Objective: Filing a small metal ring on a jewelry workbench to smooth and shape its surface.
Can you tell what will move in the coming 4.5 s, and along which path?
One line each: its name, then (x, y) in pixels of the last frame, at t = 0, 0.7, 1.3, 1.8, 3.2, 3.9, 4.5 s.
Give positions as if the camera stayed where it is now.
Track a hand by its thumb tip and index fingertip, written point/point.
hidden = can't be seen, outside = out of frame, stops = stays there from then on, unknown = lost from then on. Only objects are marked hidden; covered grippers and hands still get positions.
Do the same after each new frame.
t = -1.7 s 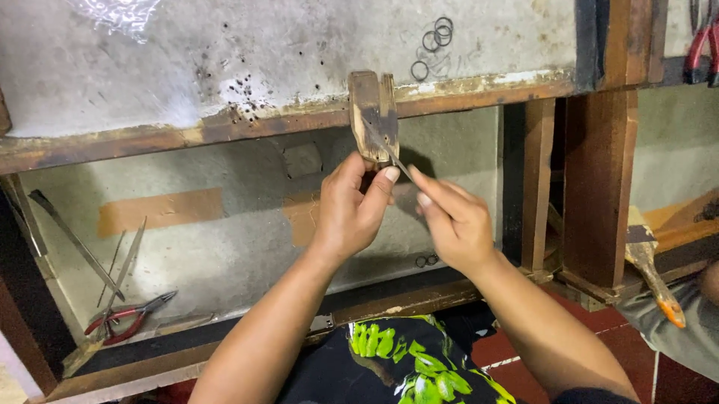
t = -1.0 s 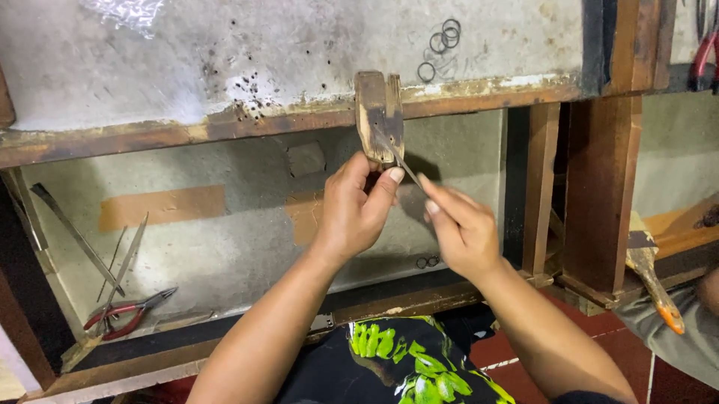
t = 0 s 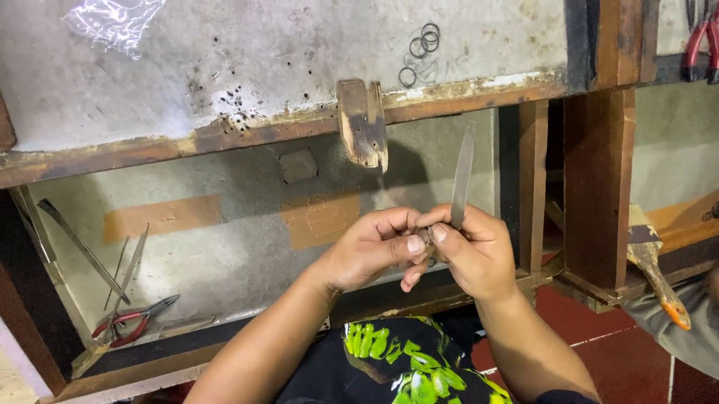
flat metal hand file: (462, 189) (470, 199) (409, 160) (387, 154) (389, 165) (390, 167) (383, 165)
small dark metal ring: (425, 237) (426, 218) (382, 175) stops
left hand: (423, 246)/(435, 241) (419, 229)/(417, 209) (382, 180)/(381, 183) (381, 179)/(382, 192) (375, 176)/(370, 187) stops
right hand: (423, 230)/(408, 216) (442, 216)/(437, 212) (428, 196)/(412, 189) (410, 183)/(395, 184) (413, 185)/(405, 182) (414, 183)/(405, 183) (409, 179)/(402, 182)

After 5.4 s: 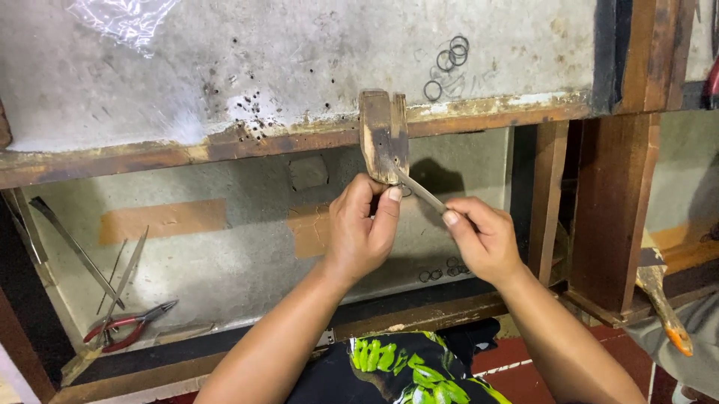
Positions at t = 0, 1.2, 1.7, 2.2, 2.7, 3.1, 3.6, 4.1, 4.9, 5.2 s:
flat metal hand file: (427, 196) (419, 191) (411, 185) (451, 223) (474, 245) (459, 227) (440, 206) (428, 212) (420, 197) (398, 170)
small dark metal ring: (401, 189) (401, 189) (400, 189) (425, 233) (433, 249) (427, 241) (402, 194) (397, 189) stops
left hand: (390, 191)/(386, 202) (391, 191)/(387, 202) (391, 191)/(387, 202) (420, 228)/(427, 233) (428, 248)/(442, 242) (421, 236)/(436, 237) (403, 197)/(413, 206) (397, 190)/(407, 201) stops
right hand: (447, 214)/(439, 213) (442, 209)/(434, 207) (435, 202)/(424, 202) (434, 242)/(436, 228) (435, 260)/(443, 256) (430, 252)/(439, 246) (446, 239)/(441, 217) (442, 242)/(434, 209) (447, 229)/(436, 201) (430, 205)/(415, 182)

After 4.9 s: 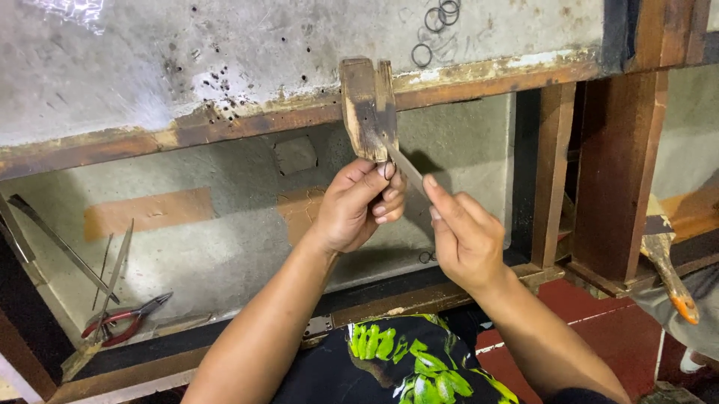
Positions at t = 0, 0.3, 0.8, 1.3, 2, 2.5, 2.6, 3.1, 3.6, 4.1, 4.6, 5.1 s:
flat metal hand file: (413, 177) (388, 149) (394, 145) (398, 151) (390, 150) (444, 174) (422, 142) (413, 122) (411, 114) (417, 114) (422, 111) (416, 168)
left hand: (389, 169)/(397, 185) (392, 168)/(394, 184) (391, 170)/(392, 181) (391, 172)/(392, 181) (392, 172)/(393, 179) (392, 172)/(397, 186) (390, 172)/(392, 190) (388, 170)/(386, 182) (386, 181)/(383, 182) (384, 178)/(389, 185) stops
right hand: (443, 210)/(430, 181) (424, 186)/(406, 162) (428, 183)/(412, 157) (427, 191)/(414, 165) (422, 187)/(407, 162) (430, 185)/(424, 160) (411, 180)/(402, 162) (389, 174)/(383, 168) (399, 169)/(394, 173) (397, 170)/(397, 168) (401, 172)/(400, 170) (442, 207)/(433, 174)

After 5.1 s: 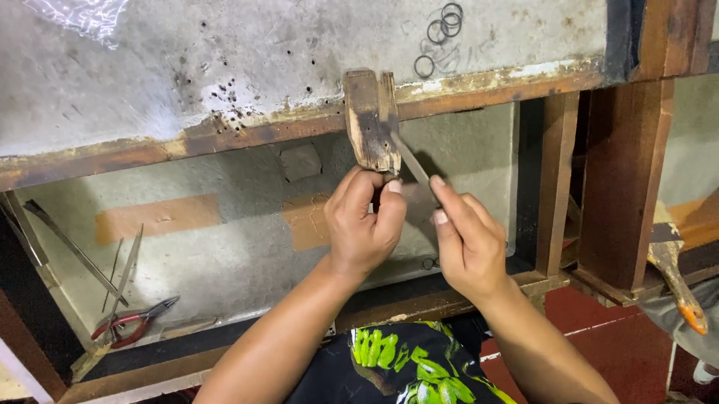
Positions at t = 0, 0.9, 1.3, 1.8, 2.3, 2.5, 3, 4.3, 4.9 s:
flat metal hand file: (419, 174) (421, 182) (403, 163) (406, 164) (389, 160) (407, 162) (384, 156) (388, 158) (401, 167)
right hand: (444, 213)/(436, 180) (453, 206)/(432, 188) (443, 191)/(420, 173) (450, 190)/(423, 173) (437, 186)/(408, 168) (446, 189)/(424, 170) (430, 182)/(404, 166) (430, 186)/(405, 169) (437, 194)/(415, 174)

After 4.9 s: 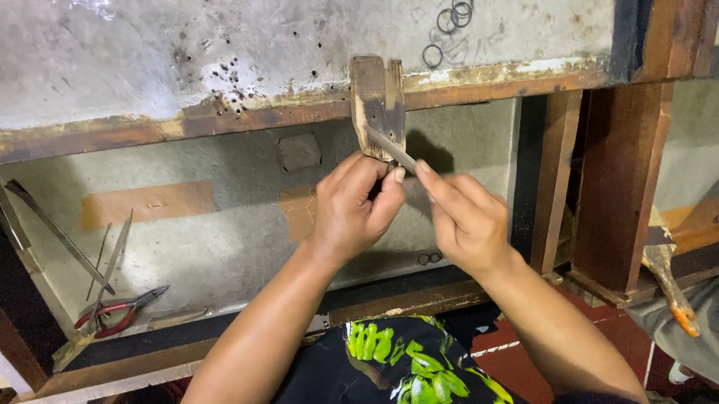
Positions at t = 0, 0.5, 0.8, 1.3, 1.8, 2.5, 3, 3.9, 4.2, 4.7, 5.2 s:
flat metal hand file: (403, 158) (452, 156) (432, 134) (479, 195) (477, 204) (419, 126) (415, 117) (425, 182) (429, 191) (435, 174) (427, 181)
small dark metal ring: (398, 165) (394, 167) (408, 182) (431, 235) (430, 240) (402, 173) (399, 170) stops
left hand: (396, 171)/(388, 185) (394, 173)/(400, 184) (402, 192)/(407, 204) (436, 236)/(429, 245) (432, 243)/(423, 247) (400, 177)/(392, 189) (391, 173)/(390, 188) (397, 170)/(384, 179) stops
right hand: (438, 187)/(417, 166) (452, 203)/(446, 169) (422, 182)/(413, 170) (438, 239)/(430, 226) (440, 244)/(433, 237) (413, 179)/(404, 174) (408, 169)/(400, 169) (448, 215)/(434, 184) (456, 222)/(441, 197) (467, 208)/(448, 184) (466, 208)/(443, 189)

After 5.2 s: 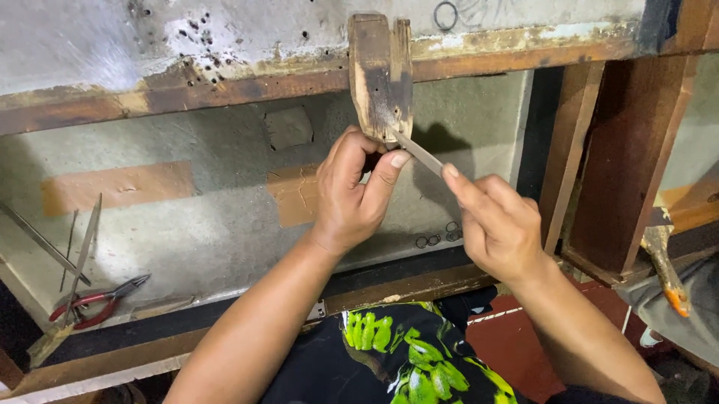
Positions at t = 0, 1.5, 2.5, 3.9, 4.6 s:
flat metal hand file: (431, 163) (452, 161) (476, 139) (426, 157) (479, 179)
small dark metal ring: (401, 150) (404, 152) (440, 201) (400, 148) (444, 223)
left hand: (402, 153)/(380, 159) (402, 159)/(402, 171) (433, 212)/(441, 211) (402, 154)/(393, 166) (438, 234)/(441, 242)
right hand: (472, 193)/(449, 172) (469, 202)/(461, 177) (450, 208)/(442, 208) (458, 196)/(442, 169) (453, 219)/(449, 202)

